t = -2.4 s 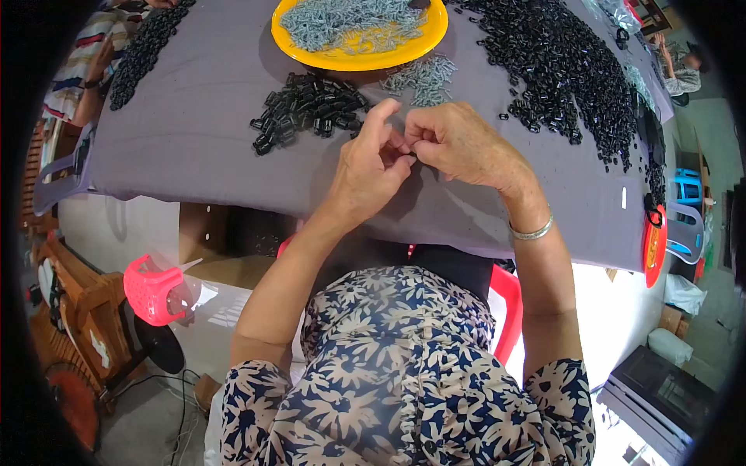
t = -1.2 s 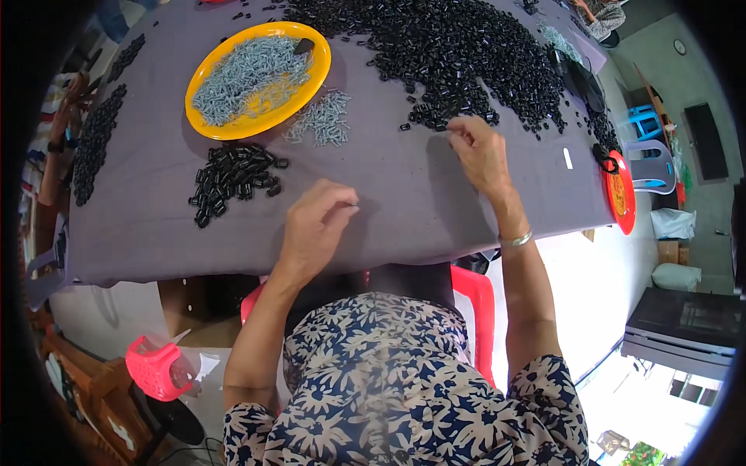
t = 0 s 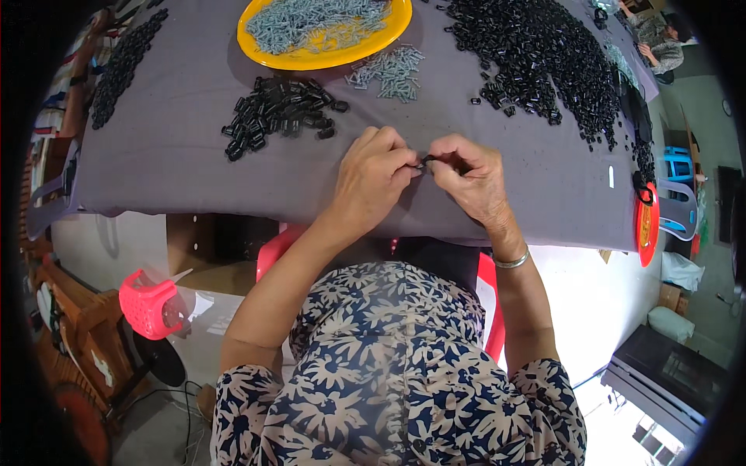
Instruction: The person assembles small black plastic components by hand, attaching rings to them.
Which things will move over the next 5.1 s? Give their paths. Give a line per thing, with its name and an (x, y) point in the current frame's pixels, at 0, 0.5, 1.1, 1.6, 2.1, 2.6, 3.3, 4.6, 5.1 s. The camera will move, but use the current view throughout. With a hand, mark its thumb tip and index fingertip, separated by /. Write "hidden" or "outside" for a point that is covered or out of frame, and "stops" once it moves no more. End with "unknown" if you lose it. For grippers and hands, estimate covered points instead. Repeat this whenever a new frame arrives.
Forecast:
small black plastic component: (474, 101) (474, 101) (474, 101) (474, 101) (474, 101) (474, 101) hidden (405, 167) (406, 164)
small gray pin: hidden hidden hidden hidden hidden hidden hidden (420, 93) (409, 157)
left hand: (409, 170)/(411, 159) (407, 169)/(410, 161) (412, 176)/(414, 128) (412, 173)/(420, 133) (414, 184)/(433, 149) (403, 174)/(414, 137) (371, 151)/(375, 132) (404, 173)/(404, 160) (398, 170)/(395, 120)
right hand: (432, 165)/(433, 160) (431, 165)/(426, 158) (423, 166)/(421, 159) (416, 165)/(426, 168) (406, 172)/(423, 184) (409, 169)/(421, 182) (480, 106)/(475, 103) (426, 91)/(430, 94) (414, 152)/(412, 152)

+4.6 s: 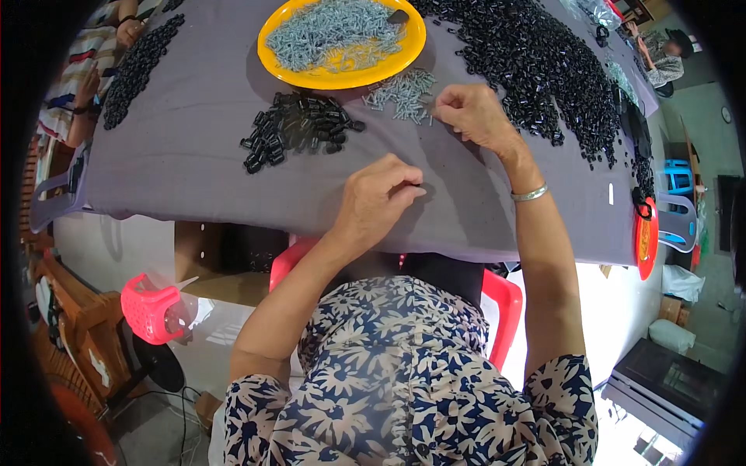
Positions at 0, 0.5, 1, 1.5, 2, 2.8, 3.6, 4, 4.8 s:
small gray pin: (432, 114) (422, 176) (419, 178) (417, 179) (418, 180) hidden hidden hidden hidden
black plastic ring: hidden hidden hidden hidden hidden hidden hidden (505, 124) (476, 151)
left hand: (416, 192)/(417, 179) (411, 188)/(409, 141) (408, 188)/(407, 139) (409, 187)/(409, 139) (408, 188)/(409, 139) (405, 189)/(404, 140) (416, 193)/(418, 178) (415, 193)/(420, 178) (414, 193)/(423, 162)
right hand: (438, 113)/(442, 115) (427, 171)/(424, 172) (424, 174)/(424, 174) (425, 173)/(424, 174) (425, 175)/(426, 174) (418, 180)/(420, 177) (518, 124)/(517, 114) (507, 126)/(508, 118) (495, 157)/(486, 141)

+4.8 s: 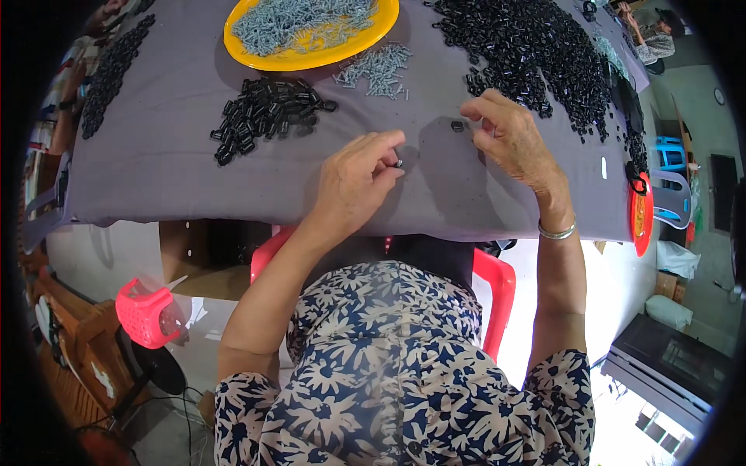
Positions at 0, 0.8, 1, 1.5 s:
black plastic ring: (458, 126) (453, 123) (453, 136) (413, 149)
right hand: (479, 131)/(469, 114) (459, 131)/(456, 123) (459, 134)/(454, 126) (421, 152)/(413, 144)

